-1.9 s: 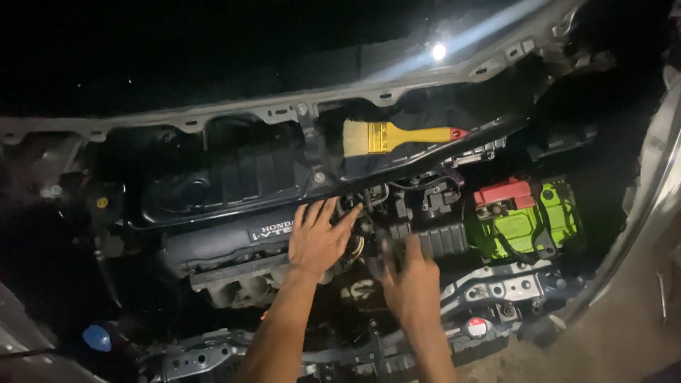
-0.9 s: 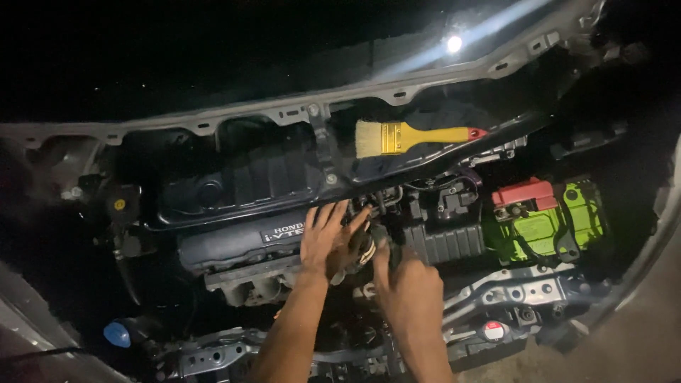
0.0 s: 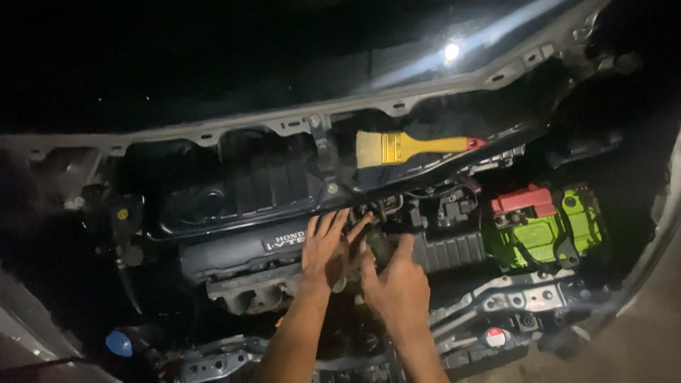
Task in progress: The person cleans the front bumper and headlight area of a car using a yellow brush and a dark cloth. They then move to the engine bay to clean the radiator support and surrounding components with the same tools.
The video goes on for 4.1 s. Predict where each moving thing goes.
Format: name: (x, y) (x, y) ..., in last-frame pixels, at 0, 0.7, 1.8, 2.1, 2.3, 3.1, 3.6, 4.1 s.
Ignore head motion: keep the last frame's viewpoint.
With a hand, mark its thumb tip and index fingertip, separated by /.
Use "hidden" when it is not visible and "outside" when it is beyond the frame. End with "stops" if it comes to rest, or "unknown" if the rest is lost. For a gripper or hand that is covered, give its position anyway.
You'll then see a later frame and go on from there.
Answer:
right hand: (366, 250)/(392, 250) (367, 251)/(387, 252) (367, 252)/(384, 267) (367, 263)/(384, 262) (359, 260)/(384, 239) (375, 260)/(387, 276) (362, 260)/(387, 260) (369, 267)/(383, 258)

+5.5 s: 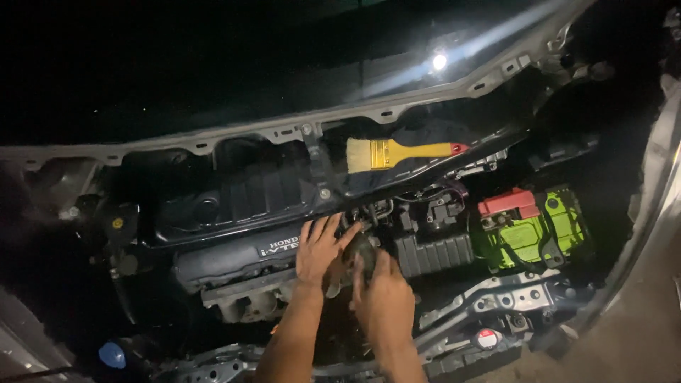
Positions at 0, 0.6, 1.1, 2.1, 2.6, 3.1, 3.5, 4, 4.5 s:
left hand: (346, 236)/(359, 221) (348, 252)/(359, 222) (356, 250)/(358, 224) (358, 255)/(359, 224) (351, 253)/(357, 223) (334, 231)/(359, 224) (359, 252)/(359, 224) (347, 251)/(358, 225) (339, 239)/(359, 224)
right hand: (360, 271)/(375, 262) (353, 271)/(381, 249) (360, 260)/(372, 275) (359, 262)/(373, 272) (353, 267)/(381, 243) (358, 266)/(375, 268) (358, 264)/(371, 272) (357, 263)/(378, 274) (356, 269)/(373, 262)

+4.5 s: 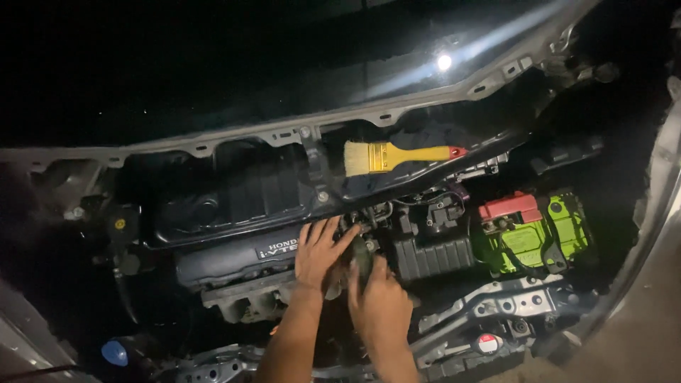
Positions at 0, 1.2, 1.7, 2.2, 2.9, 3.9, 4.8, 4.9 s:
left hand: (338, 239)/(357, 224) (337, 237)/(356, 224) (355, 257)/(356, 224) (343, 240)/(358, 223) (343, 240)/(357, 224) (349, 243)/(357, 223) (345, 247)/(357, 224) (332, 235)/(356, 223)
right hand: (352, 270)/(370, 263) (360, 260)/(370, 284) (347, 268)/(375, 254) (352, 270)/(372, 272) (351, 272)/(374, 265) (351, 264)/(372, 265) (356, 263)/(365, 266) (362, 264)/(367, 277)

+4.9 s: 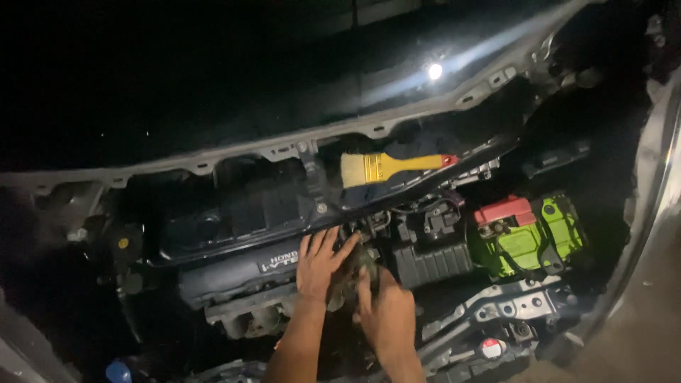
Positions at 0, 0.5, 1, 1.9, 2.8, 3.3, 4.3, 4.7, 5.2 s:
dark green-handled screwdriver: (368, 265) (413, 279) (427, 263) (390, 251) (421, 287) (409, 272) (384, 242) (388, 241) (380, 244)
left hand: (333, 243)/(356, 230) (356, 249)/(359, 226) (356, 246)/(357, 228) (357, 245)/(357, 228) (355, 246)/(356, 229) (343, 248)/(351, 228) (382, 242)/(371, 219) (376, 240)/(371, 222) (368, 235)/(361, 222)
right hand: (363, 270)/(369, 283) (410, 289)/(417, 288) (418, 266)/(427, 261) (385, 250)/(394, 264) (410, 295)/(416, 265) (376, 250)/(387, 258) (391, 236)/(385, 271) (385, 236)/(395, 257) (366, 252)/(391, 242)

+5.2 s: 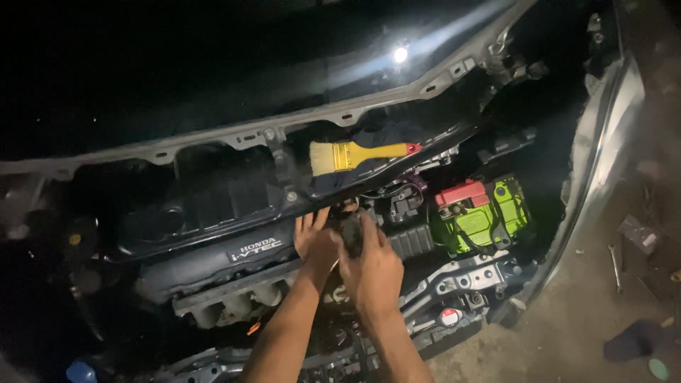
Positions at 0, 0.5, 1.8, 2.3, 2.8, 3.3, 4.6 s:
dark green-handled screwdriver: (351, 234) (353, 235) (395, 227) (398, 224) (396, 226) (422, 243) (435, 242)
left hand: (339, 224)/(332, 212) (348, 228)/(340, 212) (363, 221)/(365, 191) (395, 211)/(371, 185) (388, 211)/(365, 184) (369, 222)/(364, 198) (398, 229)/(398, 223)
right hand: (338, 242)/(362, 232) (347, 246)/(363, 232) (387, 219)/(400, 222) (387, 213)/(401, 230) (387, 223)/(403, 226) (419, 236)/(418, 245) (422, 243)/(450, 238)

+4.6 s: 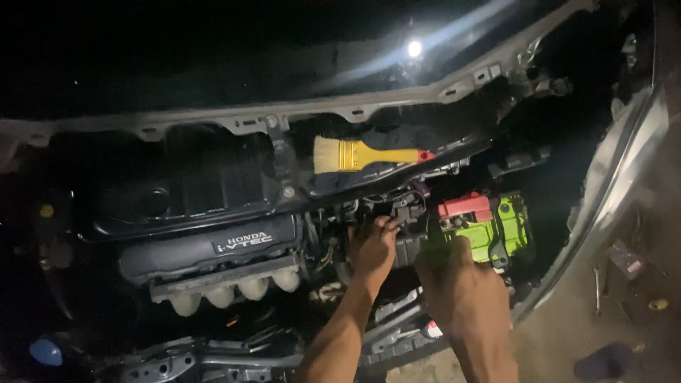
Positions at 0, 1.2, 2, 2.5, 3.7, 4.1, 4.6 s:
dark green-handled screwdriver: (435, 255) (441, 250) (432, 250) (428, 261) (356, 280) (325, 227) (315, 240)
left hand: (393, 230)/(394, 224) (389, 232)/(396, 218) (393, 230)/(398, 221) (394, 227)/(395, 218) (328, 241)/(327, 236) stops
right hand: (421, 255)/(451, 253) (433, 262)/(448, 240) (420, 259)/(435, 248) (422, 270)/(427, 239) (347, 285)/(349, 274) (308, 244)/(332, 225) (310, 246)/(328, 217)

